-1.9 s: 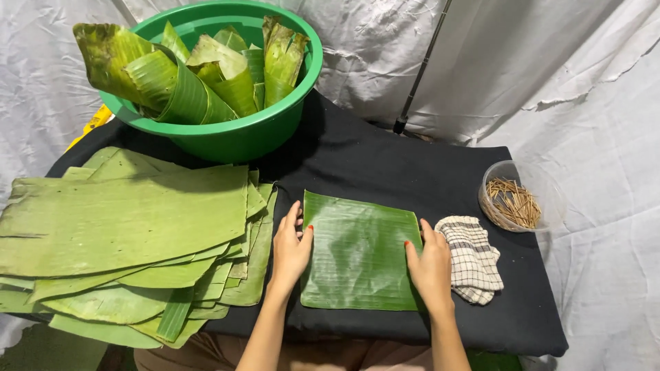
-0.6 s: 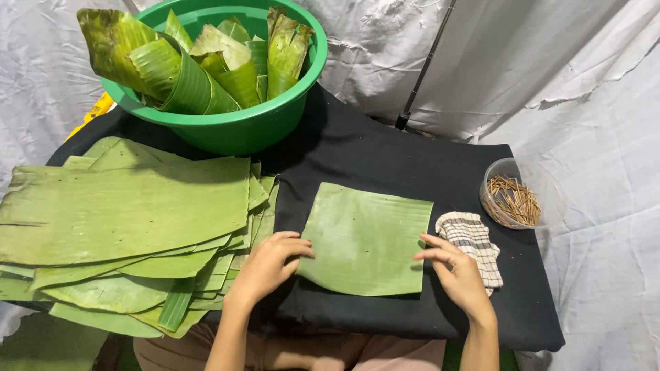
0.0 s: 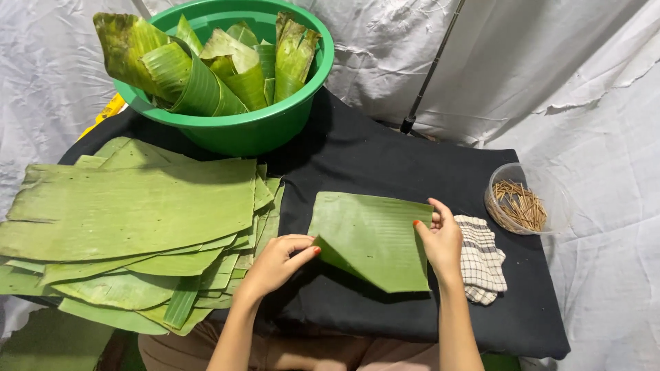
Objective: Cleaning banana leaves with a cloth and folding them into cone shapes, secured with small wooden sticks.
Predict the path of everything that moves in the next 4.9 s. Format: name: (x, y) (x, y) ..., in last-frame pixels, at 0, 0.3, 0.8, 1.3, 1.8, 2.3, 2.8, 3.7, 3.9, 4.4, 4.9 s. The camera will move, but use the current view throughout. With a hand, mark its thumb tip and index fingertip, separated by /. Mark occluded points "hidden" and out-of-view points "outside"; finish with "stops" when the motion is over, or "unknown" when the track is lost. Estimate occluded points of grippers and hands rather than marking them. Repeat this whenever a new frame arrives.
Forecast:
square banana leaf piece: (371, 241) (373, 241) (373, 237) (365, 237) (363, 230) (359, 226) (358, 232) (369, 236) (367, 240) (361, 236) (366, 240)
left hand: (317, 249)/(318, 259) (329, 225)/(323, 245) (355, 228)/(348, 242) (348, 227)/(351, 227) (346, 224)/(345, 225) (333, 208)/(335, 225) (342, 236)/(342, 222) (346, 230)/(335, 244) (351, 228)/(346, 246) (346, 233)/(349, 220) (334, 228)/(327, 246)
right hand: (417, 226)/(430, 202) (410, 237)/(405, 225) (369, 259)/(361, 247) (382, 260)/(393, 220) (389, 249)/(393, 222) (401, 250)/(396, 222) (380, 282)/(380, 232) (395, 262)/(400, 243) (396, 258)/(403, 239) (400, 255)/(399, 236) (391, 250)/(404, 255)

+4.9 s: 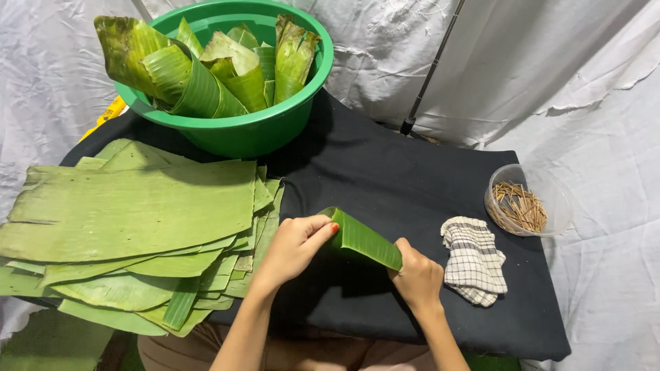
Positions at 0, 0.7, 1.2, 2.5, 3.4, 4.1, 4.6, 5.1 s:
square banana leaf piece: (363, 240) (360, 242) (361, 235) (352, 242) (362, 243) (354, 235) (351, 231) (356, 266)
left hand: (331, 228)/(324, 246) (334, 246)/(341, 243) (340, 241)/(344, 227) (288, 207)/(336, 229) (339, 221)/(347, 220) (341, 246)/(341, 189) (329, 209)/(337, 192) (329, 223)/(334, 202)
right hand: (388, 251)/(401, 256) (375, 268)/(380, 236) (394, 243)/(388, 238) (391, 242)/(397, 247) (401, 250)/(397, 245) (363, 286)/(364, 287) (364, 278)/(366, 249) (397, 270)/(400, 225)

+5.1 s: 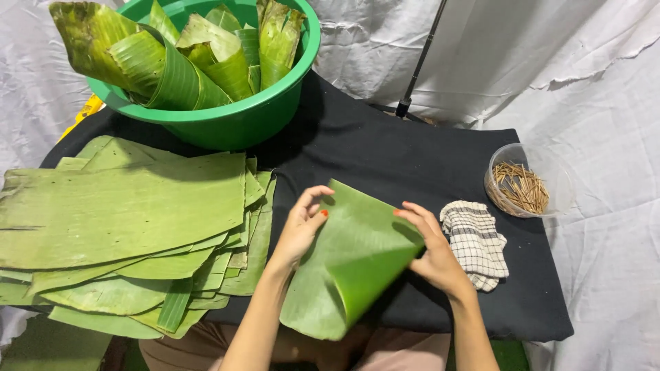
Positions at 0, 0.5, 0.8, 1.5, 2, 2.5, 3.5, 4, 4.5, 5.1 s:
square banana leaf piece: (353, 258) (362, 267) (366, 236) (368, 225) (358, 227) (346, 230) (360, 222) stops
left hand: (323, 215)/(327, 193) (325, 220)/(338, 208) (302, 262)/(330, 241) (314, 271)/(318, 264) (318, 222)/(321, 225) (326, 213)/(327, 225) (325, 232)/(336, 218) (325, 217)/(318, 233) (325, 222)/(331, 217) (323, 221)/(329, 222)
right hand: (395, 260)/(395, 213) (430, 250)/(411, 215) (414, 238)/(411, 210) (412, 226)/(407, 218) (412, 260)/(389, 231) (380, 267)/(352, 251) (383, 260)/(389, 250) (392, 244)/(395, 232) (379, 276)/(381, 225) (378, 262)/(385, 231)

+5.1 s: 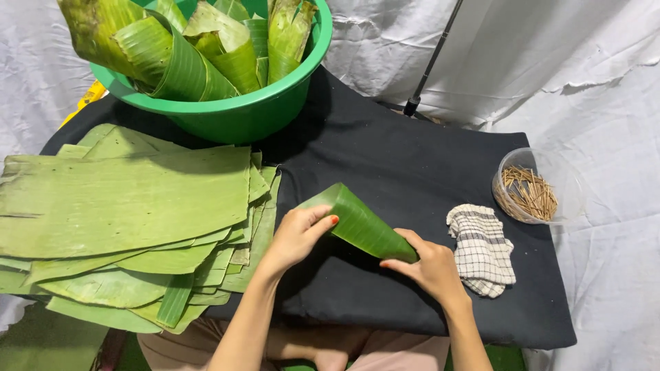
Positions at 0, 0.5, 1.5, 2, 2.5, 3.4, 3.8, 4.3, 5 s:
square banana leaf piece: (365, 227) (368, 219) (375, 225) (384, 220) (371, 234) (361, 227) (364, 223) (348, 231) (347, 231)
left hand: (332, 221)/(337, 222) (339, 226)/(340, 223) (339, 239)/(340, 227) (340, 235)/(341, 234) (339, 225)/(341, 222) (345, 243)/(351, 239) (349, 247)/(287, 204) (368, 250)/(356, 221) (369, 255)/(331, 186)
right hand: (386, 264)/(394, 233) (388, 241)/(397, 230) (418, 235)/(402, 241) (433, 227)/(422, 223) (407, 248)/(396, 220) (378, 260)/(384, 217) (388, 251)/(396, 227) (359, 289)/(356, 267) (352, 280)/(357, 277)

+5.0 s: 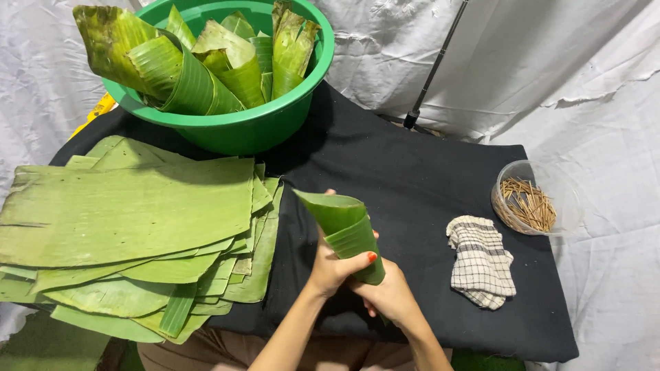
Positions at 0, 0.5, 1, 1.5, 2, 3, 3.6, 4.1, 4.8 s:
square banana leaf piece: (349, 235) (350, 240) (359, 237) (362, 239) (357, 237) (368, 240) (373, 253) (377, 253) (420, 251)
left hand: (370, 259)/(332, 192) (356, 238)/(322, 215) (343, 246)/(336, 212) (345, 254)/(340, 236) (342, 232)/(339, 223) (324, 229)/(343, 207) (345, 262)/(340, 250) (337, 243)/(334, 234) (380, 241)/(382, 232)
right hand: (353, 284)/(359, 281) (366, 268)/(378, 253) (372, 264)/(383, 257) (378, 261)/(389, 249) (370, 262)/(382, 236) (368, 295)/(369, 283) (392, 304)/(369, 293) (425, 269)/(394, 242) (458, 280)/(451, 258)

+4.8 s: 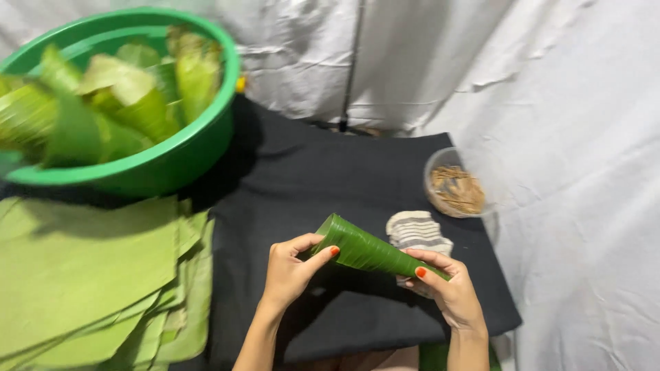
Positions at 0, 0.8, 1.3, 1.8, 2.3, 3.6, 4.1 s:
square banana leaf piece: (375, 253) (465, 226) (470, 227) (462, 225) (459, 226) (454, 229) (407, 233)
small wooden stick: hidden hidden hidden hidden hidden (473, 192) (421, 230)
left hand: (333, 252)/(334, 242) (435, 217)/(434, 212) (435, 219)/(433, 214) (434, 222)/(431, 216) (431, 222)/(429, 216) (426, 226)/(425, 219) (387, 234)/(386, 227)
right hand: (417, 273)/(408, 253) (504, 244)/(494, 231) (528, 208)/(527, 199) (464, 195)/(462, 195) (468, 195)/(462, 188) (478, 198)/(478, 193) (422, 233)/(429, 232)

